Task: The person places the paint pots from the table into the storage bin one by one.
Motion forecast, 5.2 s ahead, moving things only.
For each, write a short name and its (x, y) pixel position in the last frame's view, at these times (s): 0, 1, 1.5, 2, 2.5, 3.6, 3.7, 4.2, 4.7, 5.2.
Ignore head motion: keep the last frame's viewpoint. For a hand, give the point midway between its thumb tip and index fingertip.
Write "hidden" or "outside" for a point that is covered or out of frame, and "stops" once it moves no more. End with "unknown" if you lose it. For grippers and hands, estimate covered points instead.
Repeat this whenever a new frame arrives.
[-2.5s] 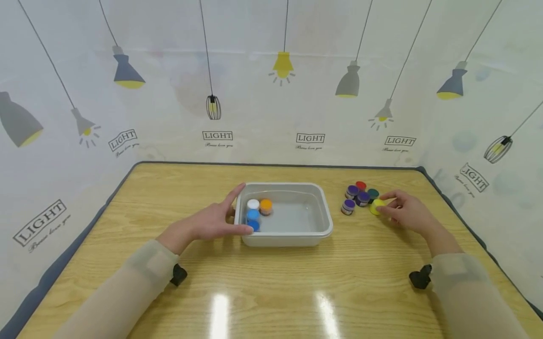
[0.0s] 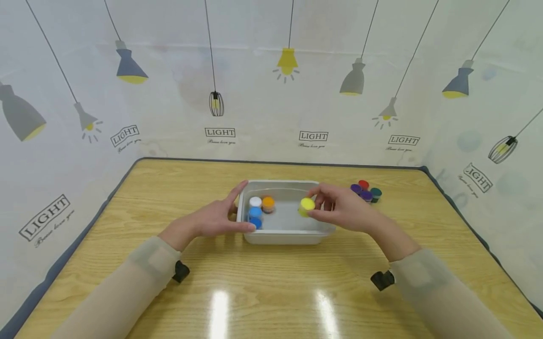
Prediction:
yellow paint pot: (306, 207) (271, 209) (270, 214) stops
right hand: (307, 207) (271, 207) (271, 212) (270, 213) (270, 213) (304, 196) (313, 196) (349, 202) (356, 204) (346, 201)

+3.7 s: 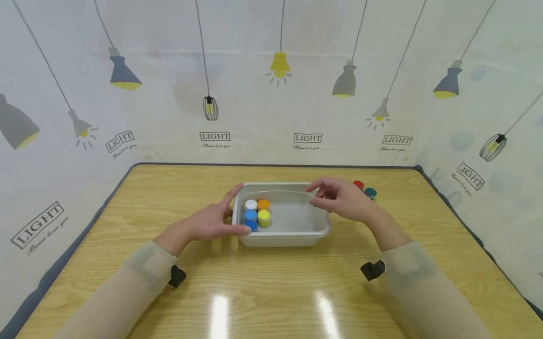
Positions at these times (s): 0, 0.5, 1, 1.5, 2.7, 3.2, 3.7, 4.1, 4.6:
purple-lidded paint pot: (346, 206) (346, 206) (346, 206) (345, 206) (347, 206) (333, 199) (307, 203) (285, 209) (270, 219)
right hand: (308, 197) (344, 202) (351, 205) (342, 202) (344, 205) (331, 199) (307, 203) (288, 209) (270, 218)

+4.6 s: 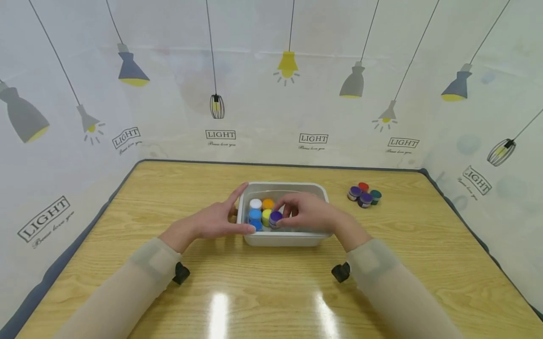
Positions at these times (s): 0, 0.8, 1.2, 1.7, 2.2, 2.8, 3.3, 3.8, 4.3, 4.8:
purple-lidded paint pot: (276, 218) (268, 226) stops
right hand: (275, 217) (271, 223) (270, 223) (269, 223) (268, 219) (291, 200) (326, 201) (362, 204) (373, 199) (372, 194)

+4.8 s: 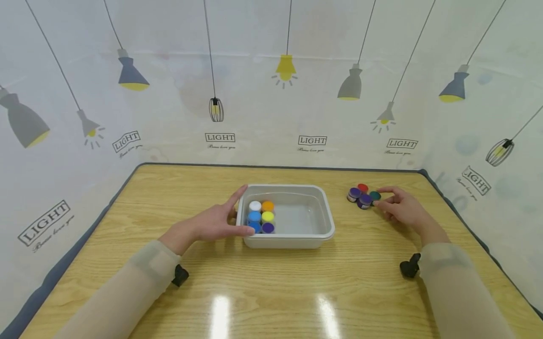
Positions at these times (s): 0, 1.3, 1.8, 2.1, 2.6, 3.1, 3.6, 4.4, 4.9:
dark green paint pot: (375, 198) (378, 200) (379, 201) (381, 202) (378, 204) (350, 201) (323, 194) (286, 197) (281, 199)
right hand: (371, 195) (371, 197) (373, 198) (375, 198) (374, 200) (346, 200) (321, 194) (285, 196) (280, 198)

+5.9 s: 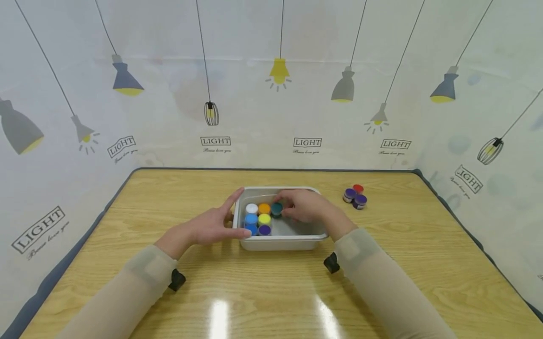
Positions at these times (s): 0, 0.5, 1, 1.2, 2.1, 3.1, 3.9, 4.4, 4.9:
purple-lidded paint pot: (360, 202) (360, 202) (360, 202) (360, 202) (360, 202) (360, 202) (360, 205) (353, 205) (325, 201)
right hand: (277, 207) (277, 208) (276, 205) (277, 200) (331, 198) (361, 197) (356, 203) (350, 203) (325, 201)

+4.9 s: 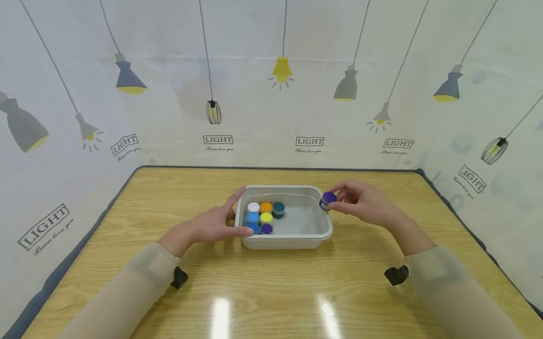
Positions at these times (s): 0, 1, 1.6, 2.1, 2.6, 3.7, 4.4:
purple-lidded paint pot: (327, 201) (281, 205) (280, 213) (279, 218) stops
right hand: (327, 200) (282, 204) (280, 211) (280, 215) (280, 217) (281, 206) (324, 194)

